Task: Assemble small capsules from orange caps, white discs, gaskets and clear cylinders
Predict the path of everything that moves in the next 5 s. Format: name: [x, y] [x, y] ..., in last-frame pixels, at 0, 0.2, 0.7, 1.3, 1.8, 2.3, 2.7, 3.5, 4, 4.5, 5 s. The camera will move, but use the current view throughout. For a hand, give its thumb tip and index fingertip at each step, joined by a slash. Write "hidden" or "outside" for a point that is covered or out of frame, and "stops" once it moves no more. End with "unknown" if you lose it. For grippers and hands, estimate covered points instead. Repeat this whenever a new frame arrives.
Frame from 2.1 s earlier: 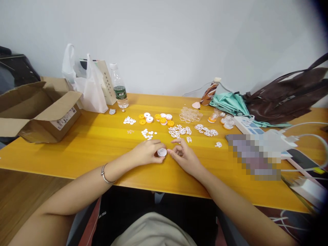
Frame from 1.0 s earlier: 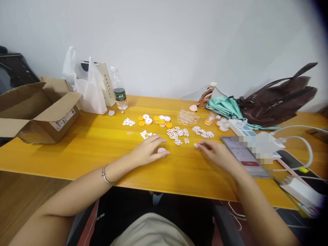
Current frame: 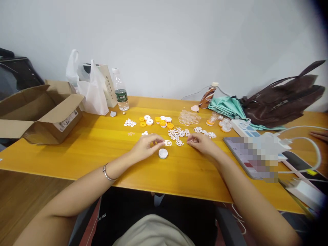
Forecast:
small white plastic insert: [189, 141] [189, 140] [172, 140] [169, 141] [168, 142] [168, 142] [168, 144] hidden hidden hidden hidden
left hand: [163, 144]/[164, 143] [164, 144]/[164, 143] [164, 145]/[164, 144] [164, 144]/[164, 144] [164, 146]/[164, 146] [163, 145]/[163, 145] [163, 146]/[164, 147] [167, 147]/[166, 152] [165, 144]/[164, 148] stops
right hand: [187, 141]/[187, 142] [188, 138]/[189, 139] [173, 140]/[175, 139] [170, 144]/[171, 138] [168, 145]/[170, 139] [169, 146]/[168, 141] [169, 148]/[170, 144] [171, 149]/[166, 148] [174, 145]/[171, 141] [170, 145]/[169, 142] [183, 133]/[182, 131]

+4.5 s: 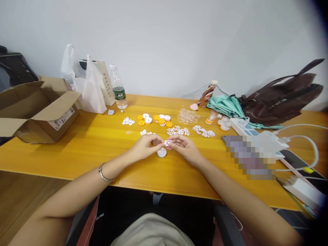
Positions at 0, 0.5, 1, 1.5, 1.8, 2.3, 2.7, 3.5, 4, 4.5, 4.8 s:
small white plastic insert: hidden hidden [187, 133] [185, 132] [179, 135] [167, 144] [168, 143] hidden hidden hidden hidden
left hand: [164, 145]/[164, 145] [165, 145]/[164, 146] [164, 144]/[163, 145] [164, 144]/[163, 145] [165, 143]/[163, 144] [166, 146]/[166, 147] [167, 146]/[167, 147] [167, 146]/[166, 146] [165, 148]/[165, 148] [166, 150]/[165, 148] [164, 160]/[161, 150]
right hand: [169, 144]/[168, 140] [182, 132]/[182, 129] [186, 134]/[187, 132] [184, 131]/[186, 130] [178, 136]/[181, 134] [171, 148]/[173, 140] [171, 148]/[172, 142] [171, 148]/[171, 142] [168, 150]/[168, 142] [169, 146]/[170, 141] [166, 149]/[163, 144]

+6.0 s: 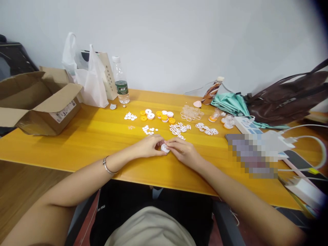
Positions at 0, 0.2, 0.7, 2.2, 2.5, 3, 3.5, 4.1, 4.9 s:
white and blue round cap: [165, 149] [165, 149] [168, 145] [178, 147] [179, 149] [178, 148] [176, 142] [170, 145] [171, 145]
white patterned disc: [164, 146] [164, 146] [165, 138] [179, 139] [180, 141] [178, 142] [175, 135] [169, 141] [169, 139]
clear plastic cylinder: hidden hidden hidden hidden [186, 111] [189, 113] [169, 122] [168, 139] [169, 138]
left hand: [168, 154]/[164, 148] [167, 154]/[165, 147] [168, 148]/[164, 143] [172, 125]/[171, 124] [183, 113]/[187, 108] [188, 114]/[189, 112] [166, 118]/[168, 113] [168, 139]/[165, 134] [165, 137]/[174, 134]
right hand: [169, 149]/[163, 147] [168, 148]/[163, 147] [171, 140]/[168, 136] [182, 151]/[176, 139] [184, 154]/[176, 141] [182, 154]/[175, 141] [177, 144]/[174, 136] [170, 148]/[166, 141] [170, 144]/[167, 140]

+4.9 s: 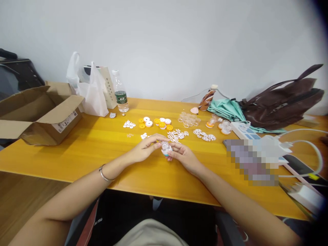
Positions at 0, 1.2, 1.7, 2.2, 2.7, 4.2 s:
white and blue round cap: [167, 152] [167, 151] [167, 150] [168, 151] [166, 154] [220, 130]
white patterned disc: [165, 146] [164, 146] [164, 144] [165, 144] [165, 148] [223, 126]
clear plastic cylinder: [165, 146] [164, 145] [163, 144] [165, 144] [165, 147] [224, 125]
right hand: [167, 152]/[164, 147] [166, 152]/[164, 147] [166, 152]/[164, 146] [165, 153]/[165, 145] [164, 157]/[162, 153] [216, 130]/[224, 127]

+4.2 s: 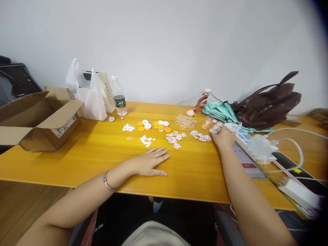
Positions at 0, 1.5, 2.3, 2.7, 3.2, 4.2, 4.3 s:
small white round plug: hidden hidden [128, 128] [163, 157] [164, 157] hidden hidden
white round cap with hole: hidden [147, 127] [147, 127] [147, 127] [149, 125] [163, 157] [163, 157]
right hand: [211, 132]/[218, 128] [175, 150]/[183, 152] stops

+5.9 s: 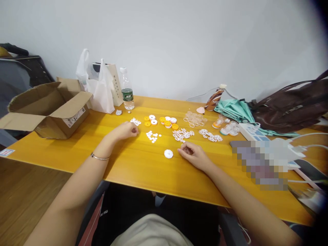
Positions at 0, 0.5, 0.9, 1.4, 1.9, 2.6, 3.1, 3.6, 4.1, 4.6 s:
tiny translucent gasket: [137, 133] [164, 146] [168, 150] [169, 149] [167, 150] hidden hidden hidden hidden hidden
left hand: [137, 132]/[137, 134] [163, 150]/[163, 148] [167, 151]/[166, 151] [168, 151]/[169, 150] [166, 152]/[167, 152] [165, 154]/[168, 151] [162, 155]/[168, 154] [163, 155]/[168, 154] [162, 157]/[167, 155] [162, 157]/[166, 156]
right hand: [178, 150]/[181, 153] [166, 155]/[165, 149] [168, 151]/[167, 151] [169, 150]/[169, 151] [170, 154]/[170, 149] [169, 156]/[168, 148] [169, 156]/[167, 153] [169, 156]/[166, 152] [170, 156]/[166, 155] [170, 157]/[167, 155]

